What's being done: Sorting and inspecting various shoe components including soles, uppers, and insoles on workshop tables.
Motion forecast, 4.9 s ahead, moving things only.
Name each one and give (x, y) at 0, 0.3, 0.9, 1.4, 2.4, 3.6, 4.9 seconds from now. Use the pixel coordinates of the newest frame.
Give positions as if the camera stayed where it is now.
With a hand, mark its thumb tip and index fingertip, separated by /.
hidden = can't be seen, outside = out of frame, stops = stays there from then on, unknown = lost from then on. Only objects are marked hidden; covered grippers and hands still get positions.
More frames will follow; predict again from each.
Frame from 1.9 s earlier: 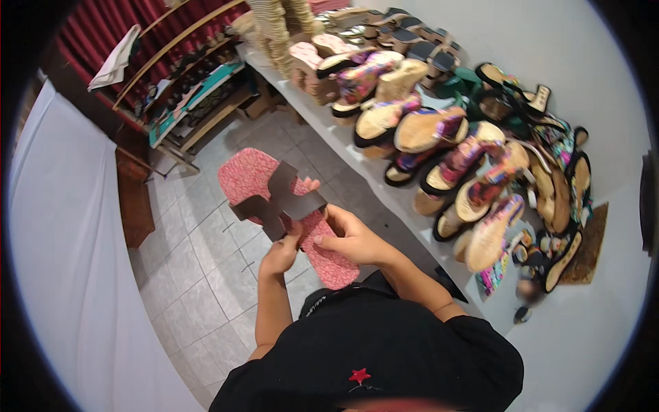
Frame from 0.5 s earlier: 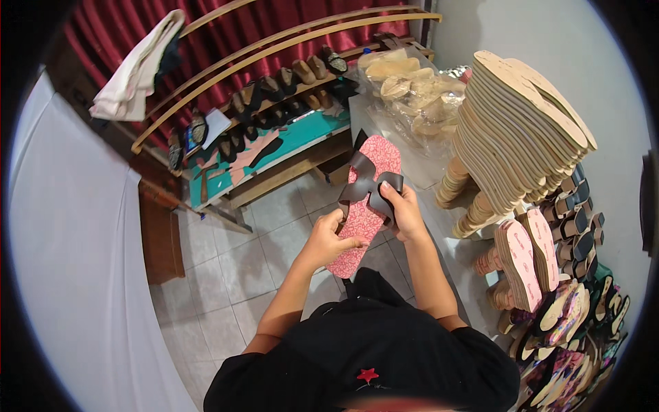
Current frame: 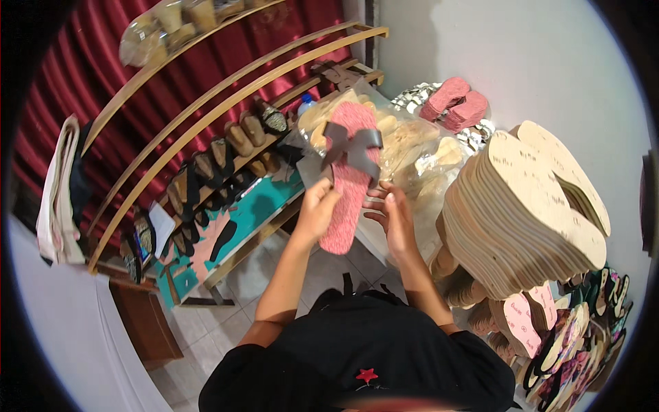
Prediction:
pink insole with dark brown strap: (349, 175) (408, 86) (465, 111) (457, 106) stops
turquoise and magenta patterned wedge sole: (558, 401) (558, 401) (558, 401) (558, 401) (558, 401) (558, 401) (595, 373)
left hand: (341, 187)/(342, 194) (401, 96)/(400, 92) (470, 106)/(466, 108) (461, 76)/(450, 79) outside unknown
right hand: (389, 195)/(381, 185) (392, 185)/(388, 177) (405, 180)/(411, 175) (420, 285)/(428, 277) outside outside unknown

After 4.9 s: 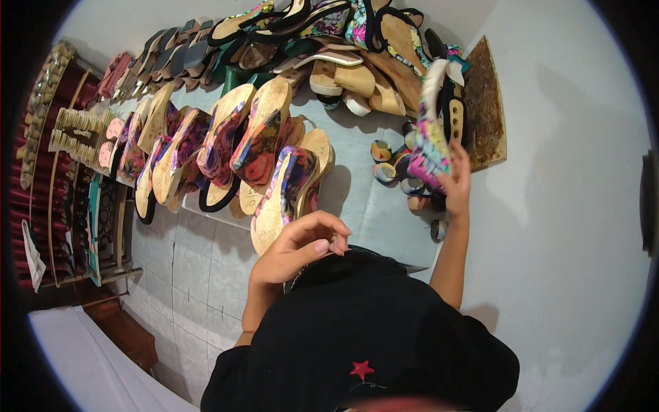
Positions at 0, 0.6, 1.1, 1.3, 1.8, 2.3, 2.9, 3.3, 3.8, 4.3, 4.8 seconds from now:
turquoise and magenta patterned wedge sole: (430, 129) (451, 53) stops
black-trimmed turquoise patterned wedge sole: (304, 16) (304, 16) (304, 16) (304, 16) (304, 16) (304, 16) (304, 16) (304, 16) (310, 26) (313, 39) (312, 37)
purple and pink floral wedge sole: hidden hidden hidden hidden hidden hidden (308, 78) (309, 72) (308, 73) (302, 83) (297, 88)
left hand: (329, 243)/(345, 231) (233, 180)/(250, 164) (229, 188)/(241, 177) (219, 197)/(231, 185) (203, 208)/(215, 199) (196, 212)/(208, 203) (193, 207)/(205, 198) (194, 201)/(206, 194) (293, 49)/(274, 28) (302, 58)/(298, 30) (294, 58)/(302, 24)
right hand: (436, 172)/(447, 146) (457, 55)/(472, 45) (294, 92)/(282, 82) (288, 93)/(280, 86) (287, 89)/(284, 83) (301, 82)/(297, 81) (310, 75)/(301, 75) (322, 72)/(300, 66) (311, 76)/(297, 69) (306, 84)/(297, 79) (303, 95)/(298, 84)

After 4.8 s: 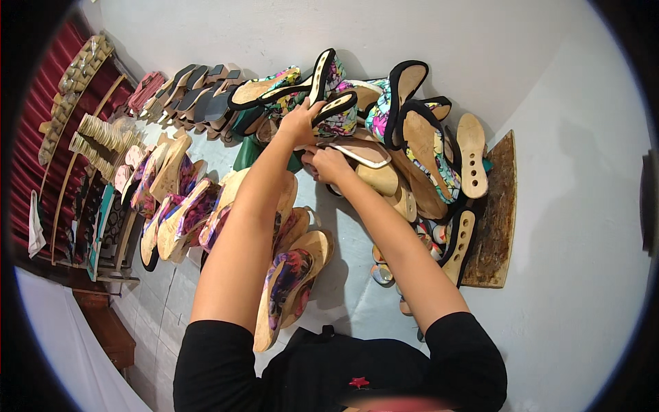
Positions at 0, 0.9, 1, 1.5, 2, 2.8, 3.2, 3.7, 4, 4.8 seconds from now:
black-trimmed turquoise patterned wedge sole: (334, 113) (289, 81) (292, 79) (281, 78) stops
black-trimmed turquoise patterned wedge sole: (324, 74) (288, 51) stops
purple and pink floral wedge sole: (311, 168) hidden hidden hidden (327, 160) (337, 104) (383, 143) (348, 280) (344, 283) (343, 287)
white-edged tan heeled sole: (357, 151) (357, 151) (357, 151) (357, 151) (357, 151) (357, 151) (357, 151) (357, 151) (357, 151) (342, 130)
left hand: (312, 137)/(324, 100) (268, 91)/(273, 60) (272, 89)/(282, 57) (271, 97)/(288, 59) (258, 124)/(266, 101) (255, 169)/(265, 143) (216, 389)/(233, 369) (338, 322)/(329, 291) (343, 327)/(332, 293) (347, 331)/(352, 307)
right hand: (317, 176)/(313, 164) (317, 169)/(306, 163) (316, 169)/(304, 159) (321, 181)/(305, 159) (328, 167)/(319, 148) (329, 109)/(342, 83) (411, 151)/(430, 129) (348, 323)/(341, 302) (338, 320)/(335, 291) (355, 175)/(373, 147)

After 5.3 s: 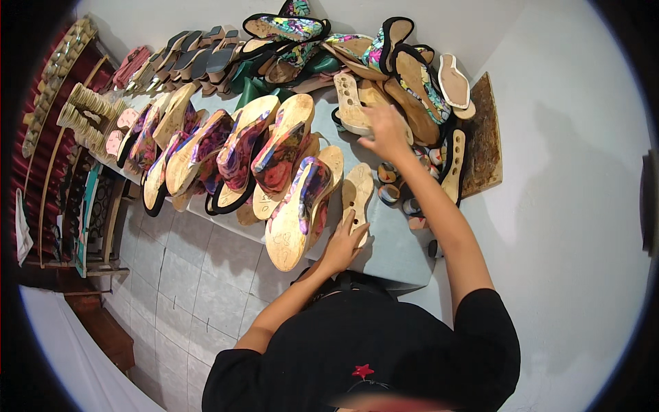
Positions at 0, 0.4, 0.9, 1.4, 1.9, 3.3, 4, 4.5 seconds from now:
purple and pink floral wedge sole: (351, 103) (374, 104) (416, 200) (368, 294) (351, 310) (356, 227) (355, 215) (357, 211)
black-trimmed turquoise patterned wedge sole: (421, 85) (421, 85) (421, 85) (421, 85) (421, 85) (421, 85) (417, 73) (491, 67)
left hand: (361, 249)/(369, 223) (361, 249)/(369, 225) (389, 240)/(353, 193) (353, 301)/(362, 265) (351, 286)/(356, 247) (359, 281)/(342, 239) (388, 238)/(388, 215) (381, 240)/(380, 223)
right hand: (367, 129)/(373, 108) (386, 94)/(394, 90) (474, 153)/(468, 150) (422, 279)/(430, 263) (367, 315)/(382, 282) (377, 195)/(384, 197) (424, 104)/(440, 88) (493, 61)/(509, 62)

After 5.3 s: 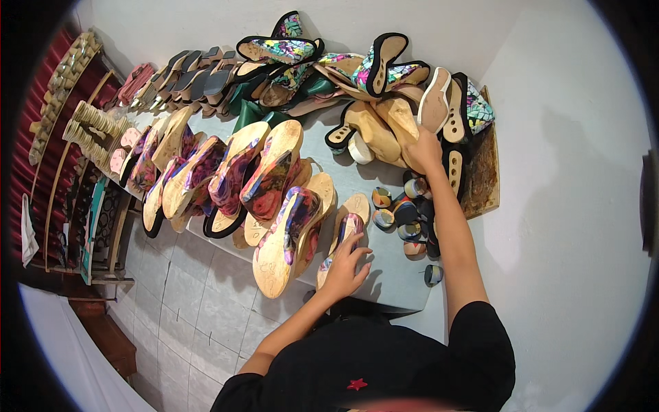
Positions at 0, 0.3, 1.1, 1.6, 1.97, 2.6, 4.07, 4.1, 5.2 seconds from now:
purple and pink floral wedge sole: (345, 237) (350, 231) (332, 251) hidden hidden hidden hidden hidden hidden
plain wooden wedge sole: (404, 129) (412, 177) (358, 262) (347, 251) (332, 255) (328, 246) (342, 227) (341, 227) (363, 228)
plain wooden wedge sole: (373, 132) (373, 132) (369, 127) (417, 196) (408, 292) (351, 337) (343, 269) (342, 268) (337, 271)
left hand: (369, 266)/(369, 251) (374, 252)/(369, 226) (366, 297)/(352, 259) (335, 265)/(349, 250) (337, 280)/(340, 252) (338, 286)/(350, 267) (337, 294)/(324, 257) (336, 293)/(324, 256) (346, 322)/(347, 317)
right hand: (414, 140)/(422, 134) (431, 186)/(433, 168) (375, 148)/(382, 124) (444, 232)/(439, 213) (440, 309)/(456, 277) (361, 307)/(390, 292) (363, 215)/(379, 214) (362, 215)/(378, 213) (425, 274)/(433, 260)

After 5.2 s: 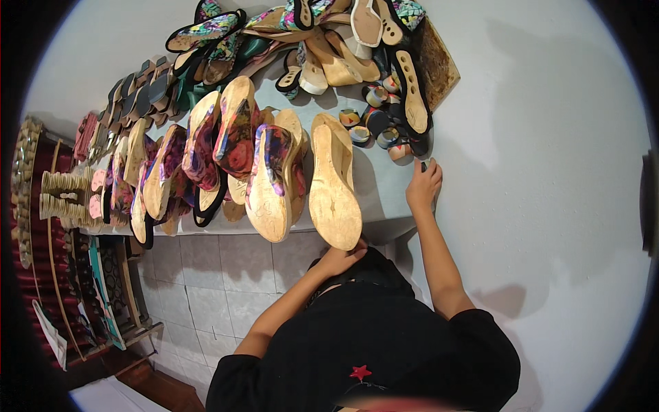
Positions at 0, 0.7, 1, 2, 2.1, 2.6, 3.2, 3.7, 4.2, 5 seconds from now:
small patterned heel block with black tip: (424, 166) (367, 108) (361, 108) stops
small pink floral heel block: (401, 152) hidden hidden (374, 139) (374, 138) (376, 141) (374, 136) (376, 137) (371, 137) (364, 143)
left hand: (365, 251)/(364, 246) (387, 225)/(387, 221) (384, 224)/(383, 218) (387, 197)/(371, 174) (385, 197)/(369, 174) (370, 223)/(366, 207) (357, 245)/(357, 232) (327, 243)/(320, 236) (341, 246)/(339, 238) (378, 168)/(355, 152)
right hand: (419, 176)/(421, 158) (366, 115)/(369, 100) (368, 115)/(378, 98) (360, 145)/(397, 132) (361, 143)/(399, 131) (362, 151)/(402, 134) (365, 143)/(402, 133) (363, 138)/(399, 131) (359, 139)/(394, 128) (375, 132)/(395, 112)

